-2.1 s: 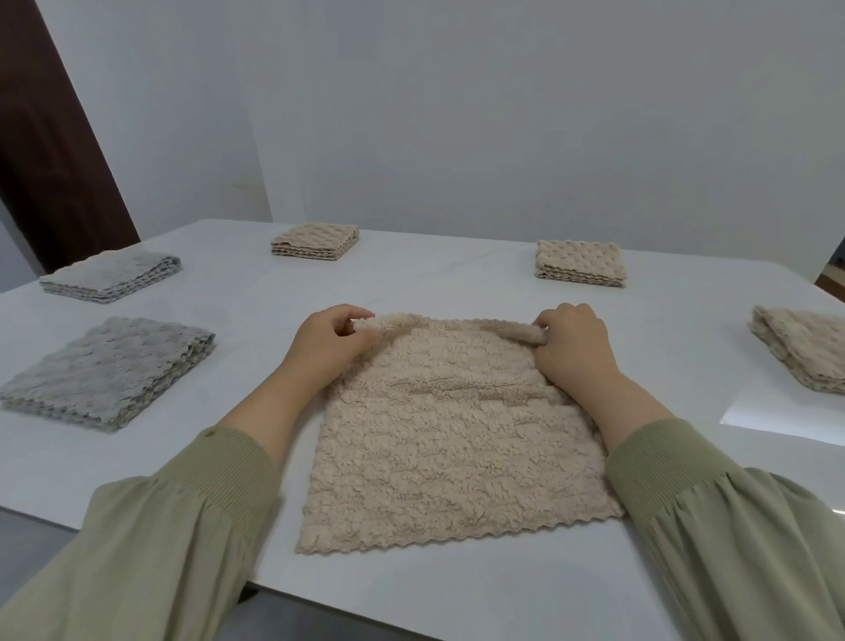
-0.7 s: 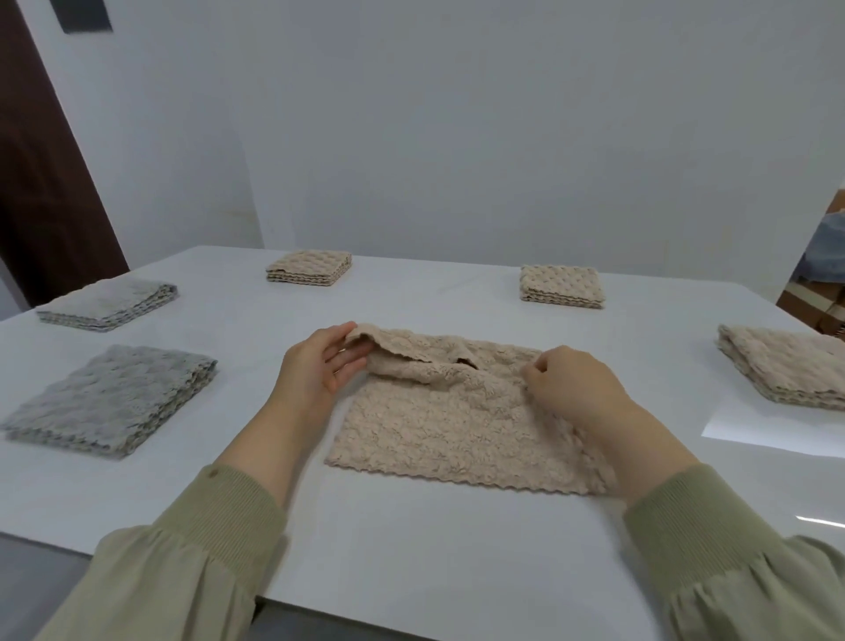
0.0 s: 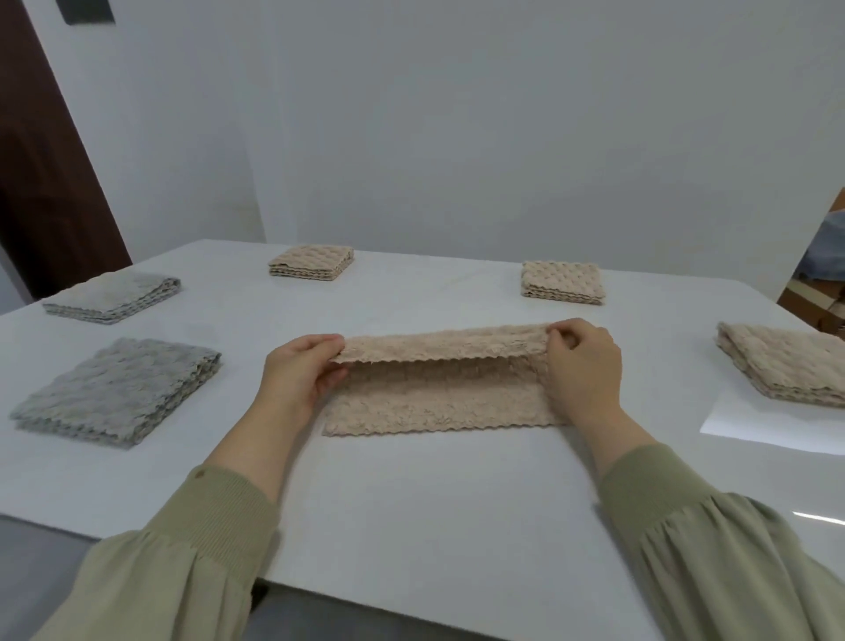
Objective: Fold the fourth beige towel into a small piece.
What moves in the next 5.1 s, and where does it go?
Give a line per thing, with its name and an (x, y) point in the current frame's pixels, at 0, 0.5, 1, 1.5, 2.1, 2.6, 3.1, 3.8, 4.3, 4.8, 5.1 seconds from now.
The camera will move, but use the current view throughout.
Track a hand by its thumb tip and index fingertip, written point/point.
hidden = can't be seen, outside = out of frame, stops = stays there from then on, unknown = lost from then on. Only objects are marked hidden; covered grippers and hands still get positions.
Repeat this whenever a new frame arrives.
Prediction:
beige textured towel: (444, 377) (447, 389) (447, 389) (443, 376) (441, 378) (436, 376) (438, 377) (455, 393) (457, 393) (458, 392) (462, 387)
left hand: (342, 343)/(343, 339) (326, 379)/(348, 374) (339, 415)/(363, 407) (330, 386)/(339, 385) (329, 384)/(335, 386) (322, 379)/(330, 381) (399, 401)/(401, 393) (434, 372)/(420, 347) (490, 400)/(474, 359) (488, 404)/(474, 359) (491, 403)/(457, 335)
right hand: (560, 333)/(545, 330) (574, 376)/(559, 368) (567, 402)/(553, 400) (557, 374)/(547, 374) (546, 394)/(553, 398) (498, 403)/(503, 371) (507, 392)/(504, 382) (507, 366)/(506, 346) (534, 356)/(537, 347) (531, 346)/(541, 335) (538, 322)/(545, 303)

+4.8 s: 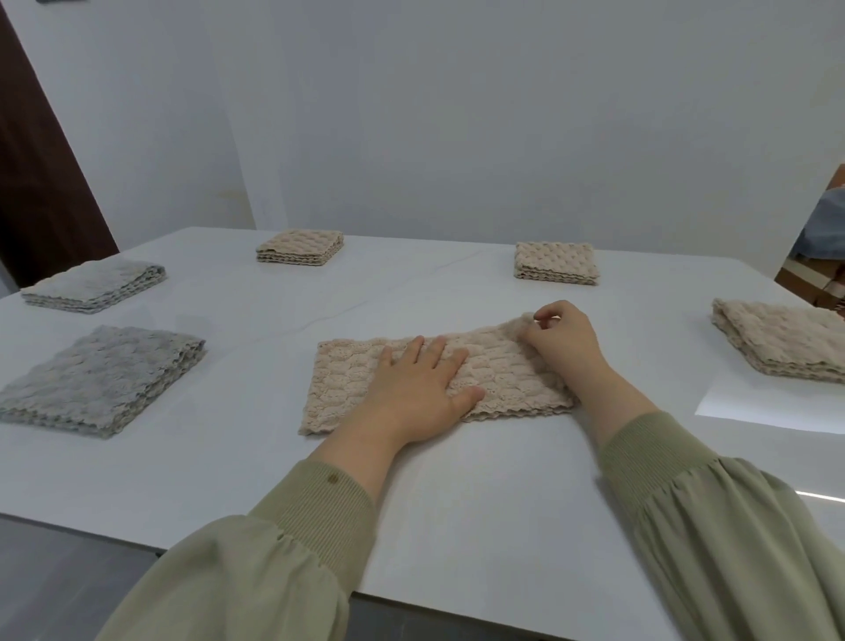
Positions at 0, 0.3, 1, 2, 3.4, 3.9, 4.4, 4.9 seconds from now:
beige textured towel: (449, 375) (453, 369) (445, 364) (486, 432) (464, 388) (462, 390) (472, 388) (471, 389)
left hand: (480, 386)/(465, 341) (482, 385)/(447, 317) (443, 319)/(444, 333) (421, 325)/(415, 342) (413, 390)/(421, 356) (403, 390)/(422, 369) (463, 426)/(467, 378) (464, 422)/(460, 398)
right hand: (524, 327)/(534, 315) (529, 302)/(537, 281) (467, 335)/(479, 316) (510, 325)/(512, 336) (523, 390)/(517, 371) (519, 412)/(520, 399) (523, 433)/(523, 406) (522, 414)/(522, 416)

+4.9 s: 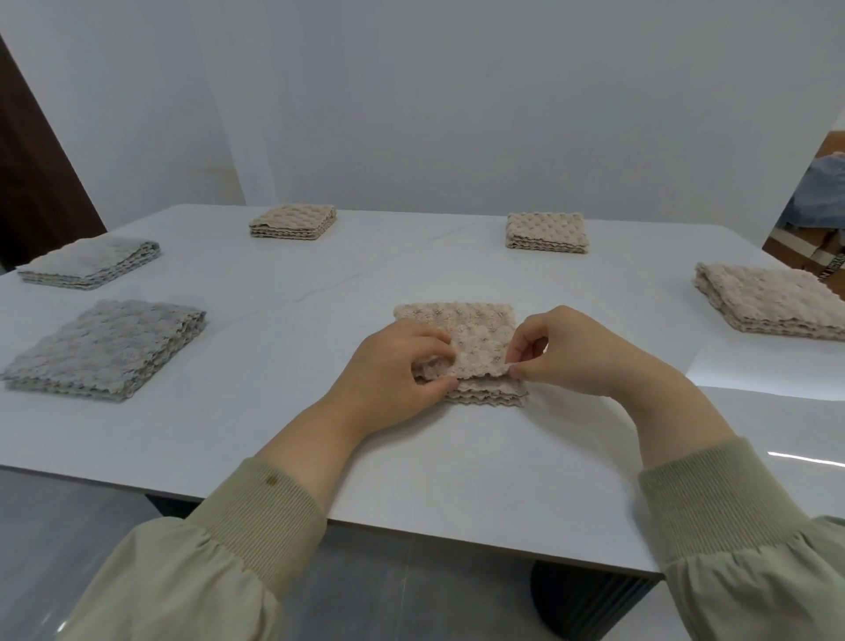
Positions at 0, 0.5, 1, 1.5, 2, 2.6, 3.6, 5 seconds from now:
beige textured towel: (463, 349) (461, 348) (459, 350) (453, 352) (439, 352) (440, 354) (499, 370) (585, 391)
left hand: (457, 379)/(453, 357) (435, 377)/(445, 368) (397, 380)/(420, 382) (411, 369)/(419, 385) (413, 291)/(410, 300) (413, 299)/(420, 284) (464, 353)/(461, 319) (507, 306)/(511, 308)
right hand: (511, 370)/(511, 372) (502, 394)/(502, 378) (516, 383)/(516, 388) (479, 289)/(474, 290) (436, 338)/(449, 305) (443, 339)/(448, 304) (525, 338)/(524, 321) (644, 325)/(643, 312)

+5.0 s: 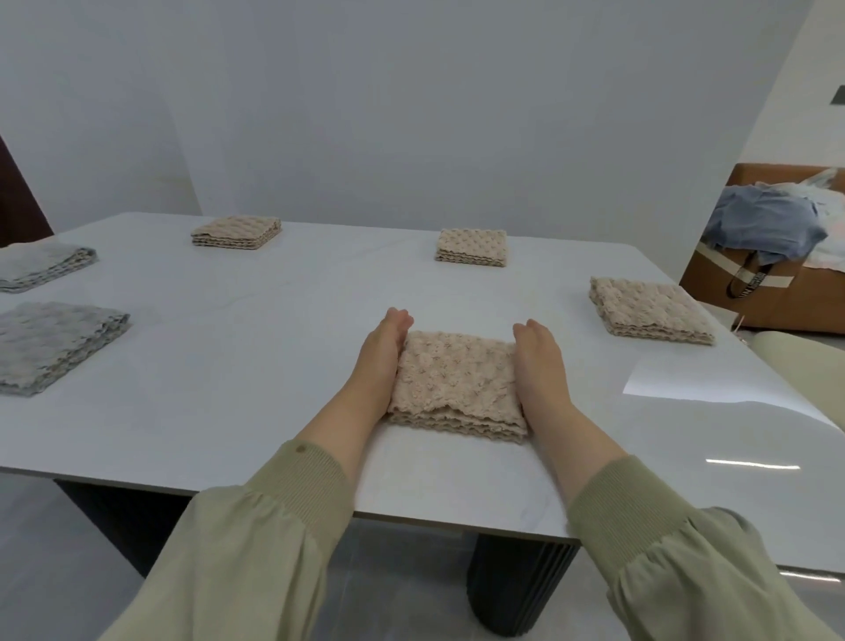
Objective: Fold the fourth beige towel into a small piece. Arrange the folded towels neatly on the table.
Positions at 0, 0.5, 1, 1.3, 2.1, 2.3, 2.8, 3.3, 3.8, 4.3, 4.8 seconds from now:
beige textured towel: (457, 383) (457, 382) (459, 383) (455, 374) (457, 363) (459, 380) stops
left hand: (399, 310)/(412, 313) (404, 313)/(418, 317) (417, 344)/(433, 327) (482, 456)/(528, 451) (492, 427)/(528, 404) (490, 452)/(534, 434) (433, 306)/(437, 309) (372, 282)/(358, 240) (206, 312)/(183, 260) outside outside
right hand: (516, 327)/(525, 317) (508, 329)/(494, 332) (521, 319)/(508, 310) (498, 274)/(475, 299) (441, 280)/(417, 326) (453, 275)/(427, 318) (457, 290)/(450, 313) (415, 278)/(420, 255) (262, 295)/(278, 268) (20, 332)/(78, 300) (65, 287)/(124, 283)

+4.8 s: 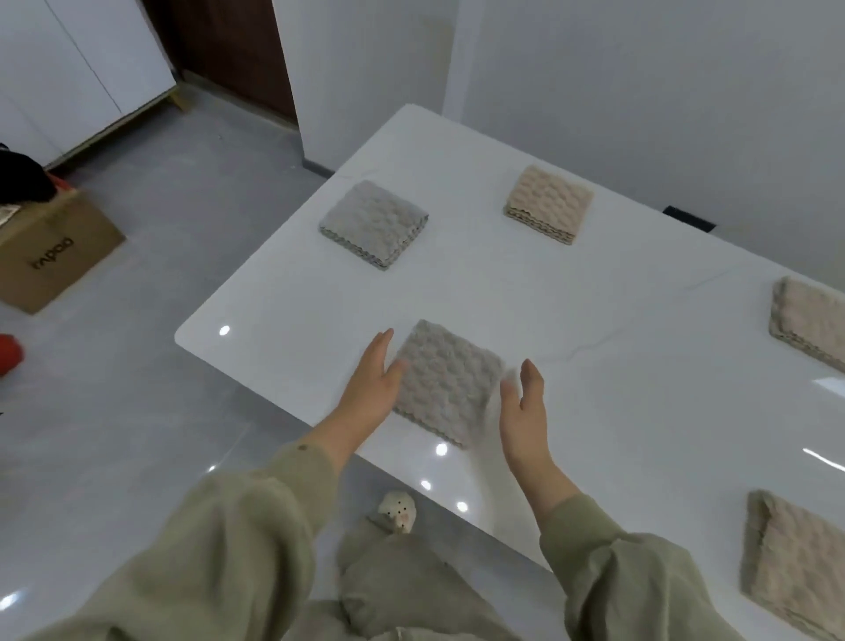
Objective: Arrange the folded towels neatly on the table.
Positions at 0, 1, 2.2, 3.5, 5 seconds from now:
left hand: (402, 354)/(391, 326) (445, 346)/(439, 321) (414, 408)/(370, 397) (399, 367)/(378, 320) (259, 128)/(289, 93)
right hand: (506, 378)/(528, 358) (486, 377)/(517, 366) (459, 318)/(443, 311) (431, 331)/(434, 295) (287, 160)/(321, 152)

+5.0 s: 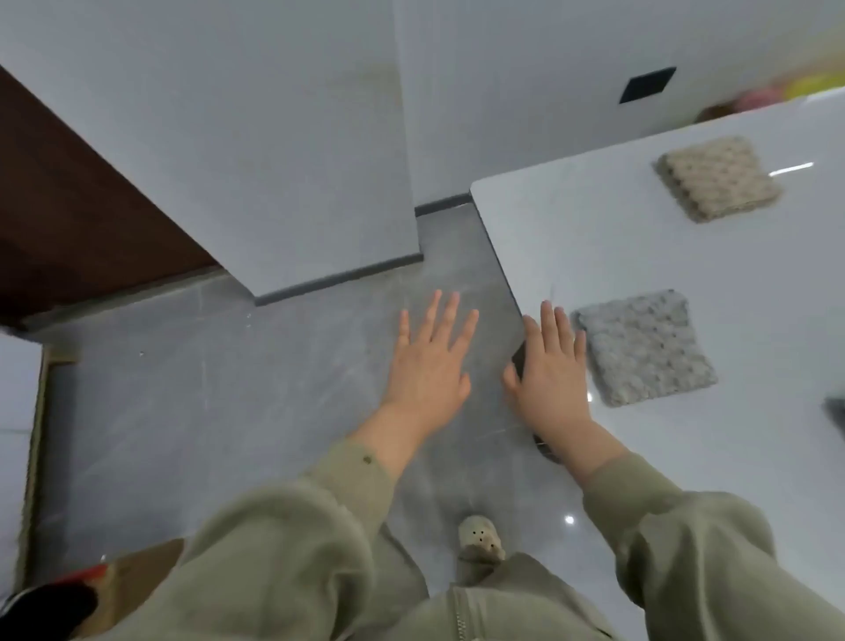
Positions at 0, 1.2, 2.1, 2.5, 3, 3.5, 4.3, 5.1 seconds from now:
gray textured towel: (646, 346) (643, 351) (623, 344) (622, 346) (616, 340) (624, 338) (625, 346) (625, 346)
left hand: (468, 368)/(473, 302) (653, 298)/(666, 286) (635, 300)/(651, 285) (615, 283)/(628, 266) (592, 316)/(556, 294) (616, 319)/(567, 297) (557, 270)/(556, 215) (450, 112)/(473, 72)
right hand: (514, 370)/(529, 326) (687, 364)/(718, 382) (654, 358)/(678, 371) (690, 356)/(707, 358) (690, 301)/(686, 285) (659, 289)/(642, 274) (594, 254)/(608, 233) (476, 126)/(506, 115)

